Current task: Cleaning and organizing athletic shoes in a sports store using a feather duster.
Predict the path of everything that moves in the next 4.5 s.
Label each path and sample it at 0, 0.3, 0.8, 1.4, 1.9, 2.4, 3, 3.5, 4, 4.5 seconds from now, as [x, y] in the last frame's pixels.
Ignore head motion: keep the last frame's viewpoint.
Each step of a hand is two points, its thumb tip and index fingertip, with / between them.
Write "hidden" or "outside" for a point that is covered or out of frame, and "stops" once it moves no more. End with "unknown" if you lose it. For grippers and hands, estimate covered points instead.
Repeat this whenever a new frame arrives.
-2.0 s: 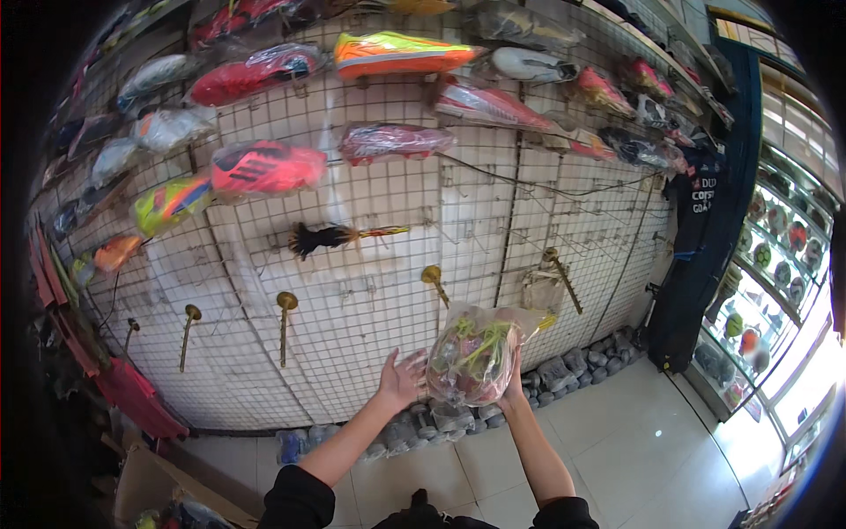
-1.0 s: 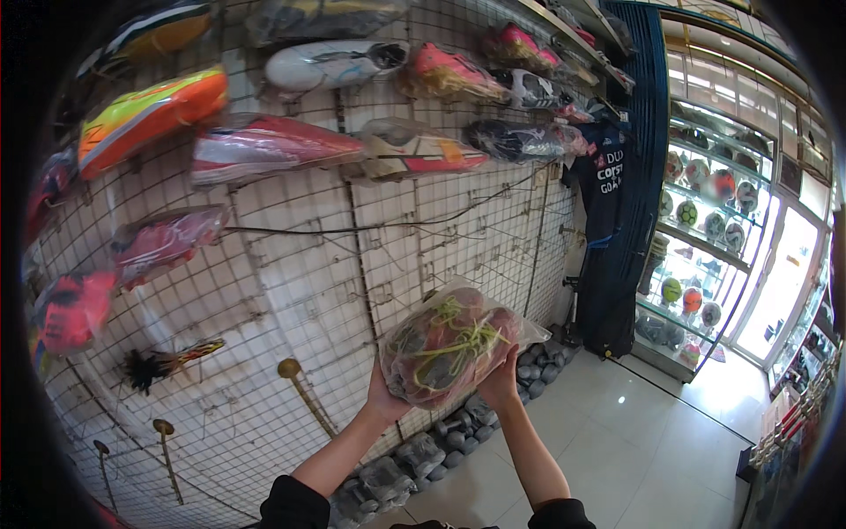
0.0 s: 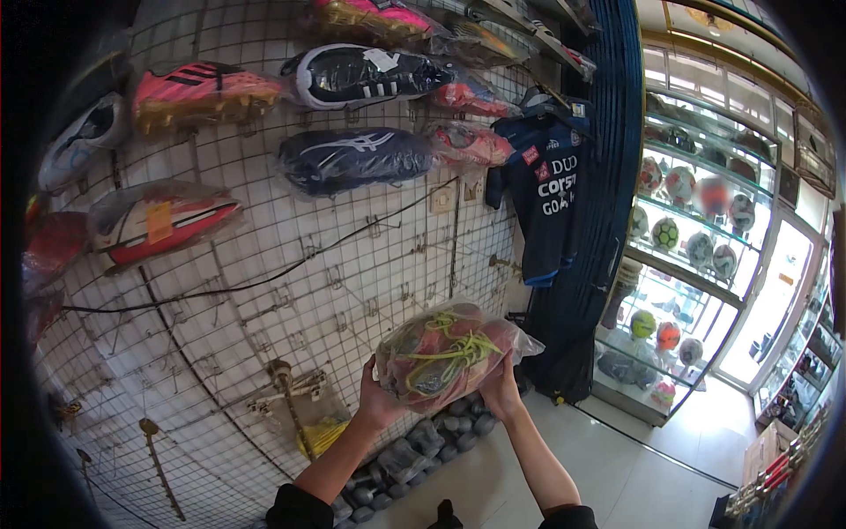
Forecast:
bagged pink shoes with green laces: [449, 357] [470, 288] [472, 229] [456, 244] [455, 240] [455, 240] [455, 240] [455, 240] [455, 240] hidden
left hand: [375, 359]/[406, 348] [393, 304]/[423, 291] [423, 241]/[429, 239] [414, 262]/[415, 263] [418, 292]/[422, 293] [418, 407]/[425, 411] outside outside unknown
right hand: [509, 352]/[480, 340] [521, 294]/[495, 284] [508, 237]/[492, 236] [485, 250]/[466, 252] [490, 271]/[467, 273] [458, 405]/[447, 414] outside outside outside outside

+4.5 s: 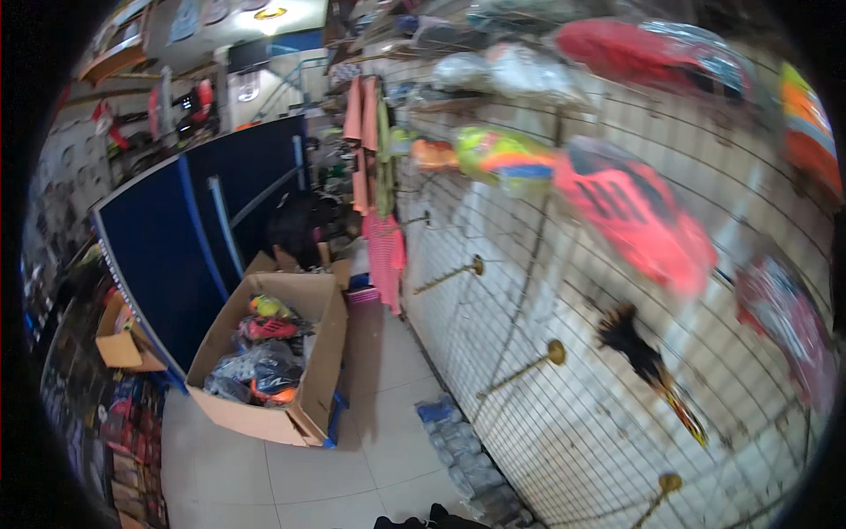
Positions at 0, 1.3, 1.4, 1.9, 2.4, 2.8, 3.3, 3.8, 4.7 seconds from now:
bagged yellow and orange cleats: [267, 308] [267, 308] [267, 308] [271, 315] [269, 315] [275, 305] [282, 277] [321, 279] [424, 361]
left hand: outside/[348, 527] [275, 335]/[280, 342] [274, 323]/[278, 330] [274, 328]/[273, 337] [272, 324]/[275, 328] [276, 318]/[273, 322] [273, 298]/[283, 295] [304, 288]/[321, 287] [408, 359]/[433, 362]
right hand: outside/[496, 521] [347, 322]/[349, 315] [330, 309]/[331, 304] [295, 318]/[303, 330] [290, 320]/[292, 330] [302, 310]/[298, 318] [317, 294]/[307, 297] [359, 297]/[350, 295] [461, 416]/[476, 402]

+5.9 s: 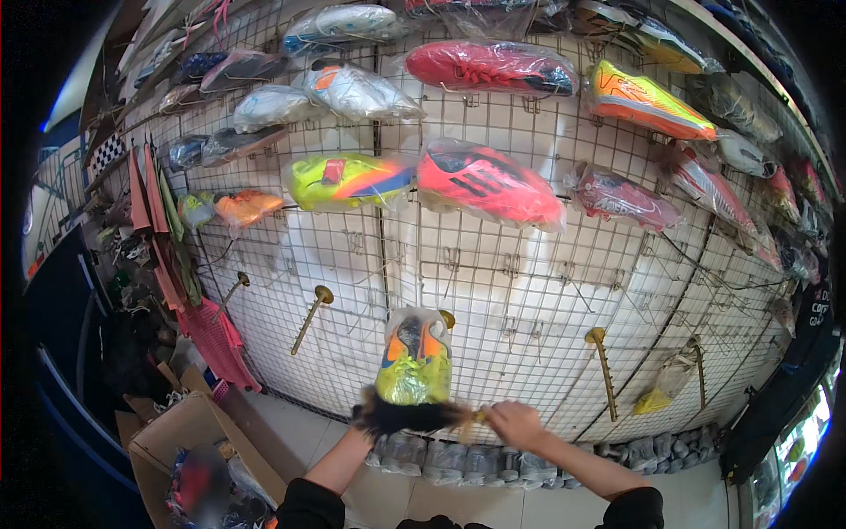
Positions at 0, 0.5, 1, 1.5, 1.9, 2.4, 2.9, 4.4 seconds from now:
bagged yellow and orange cleats: [415, 360] [418, 381] [406, 380] [406, 386] [413, 394] [424, 386] [473, 408] [473, 393]
black feather duster: [430, 417] [435, 372] [472, 348] [432, 404] [463, 355] [472, 342] [512, 347] [519, 404]
left hand: [387, 389]/[407, 383] [405, 389]/[420, 382] [389, 387]/[402, 376] [378, 402]/[397, 399] [393, 407]/[408, 403] [409, 403]/[422, 399] [423, 398]/[435, 405] [448, 390]/[473, 369]
right hand: [491, 418]/[488, 407] [482, 406]/[485, 396] [492, 397]/[493, 392] [481, 423]/[484, 410] [481, 382]/[489, 383] [455, 413]/[437, 408] [488, 430]/[486, 409] [554, 443]/[557, 441]

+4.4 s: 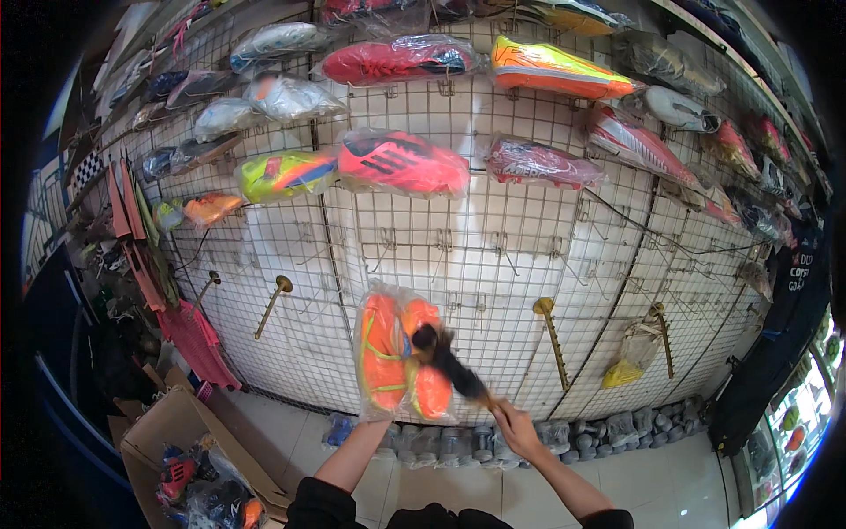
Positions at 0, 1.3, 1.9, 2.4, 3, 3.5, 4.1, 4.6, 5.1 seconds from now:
bagged yellow and orange cleats: [403, 357] hidden [427, 324] [451, 347] [531, 391] [560, 393] [627, 387] [679, 357] [716, 342]
black feather duster: [457, 372] [465, 242] [464, 250] stops
right hand: [495, 411]/[499, 409] [498, 263]/[505, 252] [498, 253]/[504, 241] [467, 349]/[474, 321] [566, 377]/[539, 372] [604, 373]/[579, 377] [669, 405]/[650, 395] [706, 386]/[690, 373] [741, 376]/[725, 363]

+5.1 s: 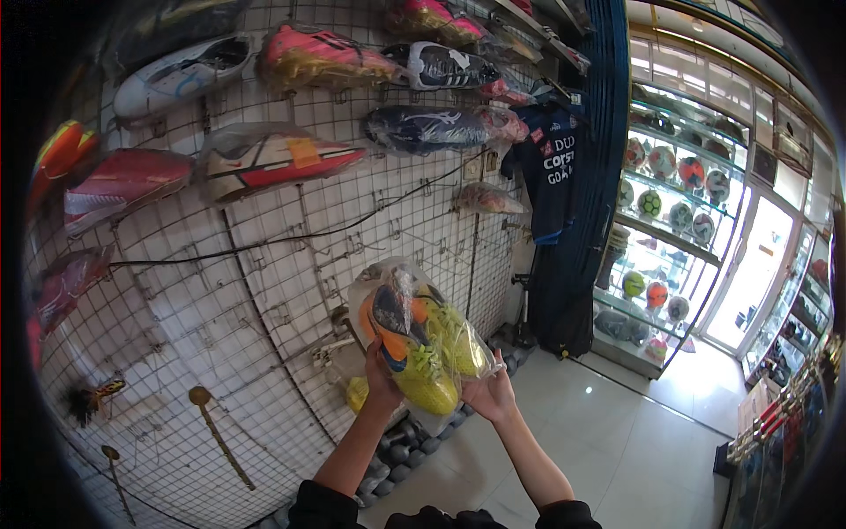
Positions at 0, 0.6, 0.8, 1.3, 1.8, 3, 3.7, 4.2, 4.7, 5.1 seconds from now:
bagged yellow and orange cleats: [420, 339] [462, 285] [466, 272] [453, 198] [448, 183] [440, 182] [433, 181] [426, 174] stops
left hand: [374, 338]/[401, 329] [431, 316]/[434, 299] [400, 293]/[414, 278] [402, 221]/[387, 209] [399, 214]/[385, 204] [405, 213]/[392, 200] [407, 219]/[392, 209] [406, 216]/[392, 205] [399, 205]/[378, 199] [398, 199]/[380, 197]
right hand: [500, 353]/[461, 349] [507, 323]/[501, 312] [509, 297]/[502, 288] [505, 204]/[493, 199] [493, 181]/[477, 180] [479, 185]/[469, 185] [470, 184]/[461, 178] [457, 166]/[449, 164] [459, 164]/[449, 162] [452, 169]/[445, 161]

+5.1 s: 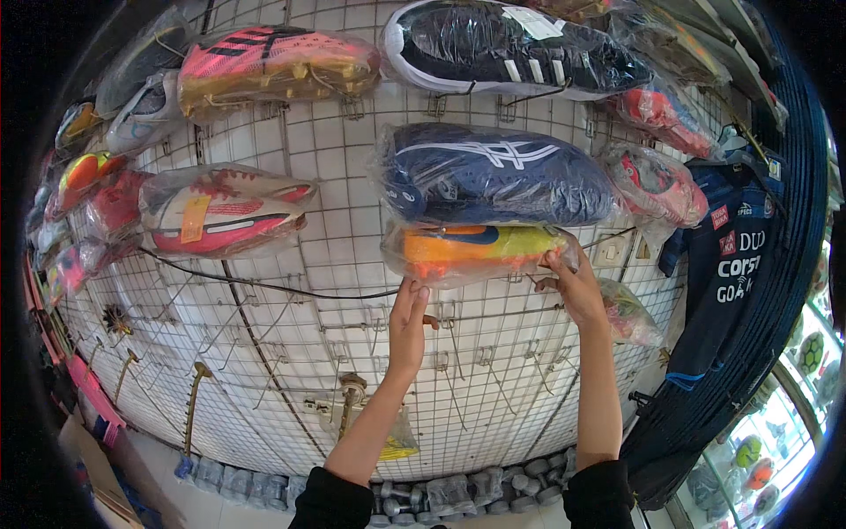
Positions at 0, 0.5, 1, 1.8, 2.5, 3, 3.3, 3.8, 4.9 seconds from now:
bagged yellow and orange cleats: [478, 251] [478, 255] [469, 262] [464, 269] [464, 269] [464, 269] [464, 269] hidden hidden
left hand: [423, 287]/[419, 269] [432, 286]/[410, 266] [422, 295]/[402, 280] [434, 385]/[414, 347] outside outside outside outside [114, 483]/[125, 490]
right hand: [552, 254]/[553, 233] [549, 273]/[552, 249] [542, 287]/[545, 264] [495, 378]/[506, 357] outside outside outside outside [161, 476]/[165, 475]

